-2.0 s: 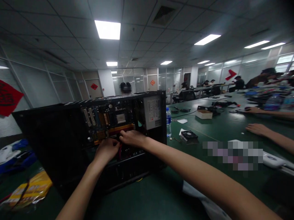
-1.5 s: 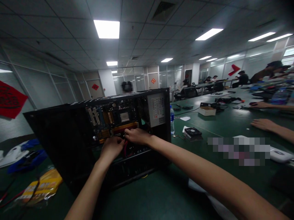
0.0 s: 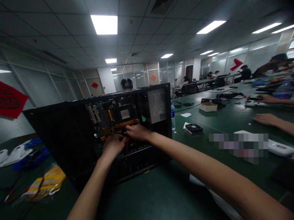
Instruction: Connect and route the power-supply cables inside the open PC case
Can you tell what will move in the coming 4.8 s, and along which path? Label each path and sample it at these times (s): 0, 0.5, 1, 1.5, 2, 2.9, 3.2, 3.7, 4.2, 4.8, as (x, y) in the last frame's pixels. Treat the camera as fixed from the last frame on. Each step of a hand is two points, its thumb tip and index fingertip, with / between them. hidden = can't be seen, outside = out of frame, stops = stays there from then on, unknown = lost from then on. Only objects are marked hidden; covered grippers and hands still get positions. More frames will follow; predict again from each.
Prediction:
multicolored power-supply cable bundle: (127, 142) (128, 143) (127, 143) (127, 143) (126, 137) (130, 140) (131, 139) (136, 143) (127, 136) (125, 145)
left hand: (126, 137)/(126, 141) (126, 138)/(126, 141) (125, 138)/(126, 141) (126, 138)/(126, 142) (127, 138)/(125, 139) (130, 142)/(131, 141) (131, 140)/(130, 143) (133, 138)/(130, 143) (135, 142)/(131, 126) (128, 131)/(126, 119)
right hand: (129, 134)/(129, 134) (129, 134)/(129, 134) (129, 135)/(129, 134) (128, 133)/(128, 133) (127, 133)/(127, 133) (132, 138)/(130, 141) (135, 141)/(133, 141) (143, 153)/(142, 149) (130, 128)/(130, 136) (128, 133)/(120, 126)

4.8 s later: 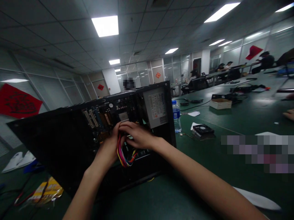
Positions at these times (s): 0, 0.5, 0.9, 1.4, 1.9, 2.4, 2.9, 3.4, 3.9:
multicolored power-supply cable bundle: (122, 153) (120, 147) (122, 144) (125, 147) (127, 148) stops
left hand: (124, 137)/(123, 124) (121, 138)/(125, 132) (116, 136)/(119, 135) (124, 140)/(125, 145) (126, 143)/(127, 148) (126, 144)/(124, 154) (127, 142)/(125, 153) (127, 143)/(126, 152) (127, 143)/(127, 151)
right hand: (125, 140)/(116, 133) (131, 133)/(125, 133) (134, 133)/(131, 134) (136, 135)/(133, 136) (136, 135)/(134, 138) stops

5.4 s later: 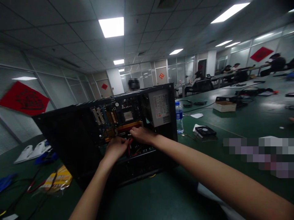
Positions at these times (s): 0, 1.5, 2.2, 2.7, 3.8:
left hand: (129, 140)/(129, 146) (128, 140)/(129, 144) (129, 141)/(129, 144) (130, 141)/(129, 143) (132, 138)/(131, 140)
right hand: (134, 134)/(133, 135) (135, 135)/(134, 135) (135, 135)/(134, 135) (134, 133)/(133, 133) (142, 153)/(143, 147)

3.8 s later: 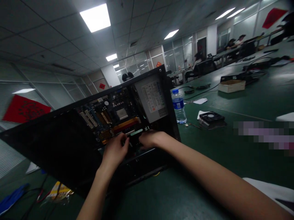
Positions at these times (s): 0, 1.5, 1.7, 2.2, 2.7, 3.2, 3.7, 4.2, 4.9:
multicolored power-supply cable bundle: (133, 145) (120, 145) (120, 147) (126, 141) (120, 146) (126, 145) (128, 147) stops
left hand: (129, 139)/(128, 140) (100, 140)/(107, 131) (114, 137)/(115, 129) (109, 132)/(100, 126) (115, 134)/(118, 130) (120, 137)/(125, 138) (124, 140)/(127, 143) stops
right hand: (141, 152)/(143, 145) (115, 130)/(107, 129) (116, 130)/(116, 128) (114, 126)/(108, 123) (119, 131)/(114, 131) (132, 134)/(132, 135) (133, 136)/(133, 136) (133, 136)/(133, 137) (131, 135)/(130, 135)

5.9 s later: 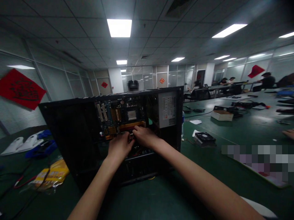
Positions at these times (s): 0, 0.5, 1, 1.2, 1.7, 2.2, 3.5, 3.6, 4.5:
multicolored power-supply cable bundle: (134, 144) (136, 145) (139, 146) (138, 146) (137, 148) (132, 141) (149, 146) (149, 146) (151, 143)
left hand: (133, 139)/(129, 139) (134, 141)/(132, 140) (138, 142)/(135, 147) (138, 141)/(134, 148) (138, 140)/(138, 128) (127, 132)/(133, 121) (139, 133)/(139, 113) (138, 133)/(139, 114) (139, 133)/(141, 122)
right hand: (137, 137)/(135, 135) (138, 139)/(136, 140) (141, 146)/(139, 146) (140, 154)/(142, 150) (135, 128)/(138, 136) (131, 131)/(130, 133) (144, 129)/(132, 129) (141, 130)/(131, 130) (146, 129)/(136, 125)

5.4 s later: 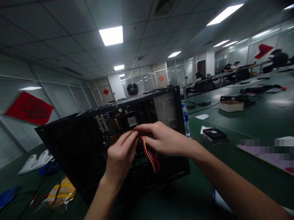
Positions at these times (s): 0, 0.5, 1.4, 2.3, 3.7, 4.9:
multicolored power-supply cable bundle: (150, 154) (141, 151) (140, 152) stops
left hand: (136, 141)/(140, 132) (135, 140)/(137, 131) (135, 144)/(138, 141) (133, 146)/(133, 143) stops
right hand: (146, 138)/(130, 134) (143, 134)/(137, 133) unknown

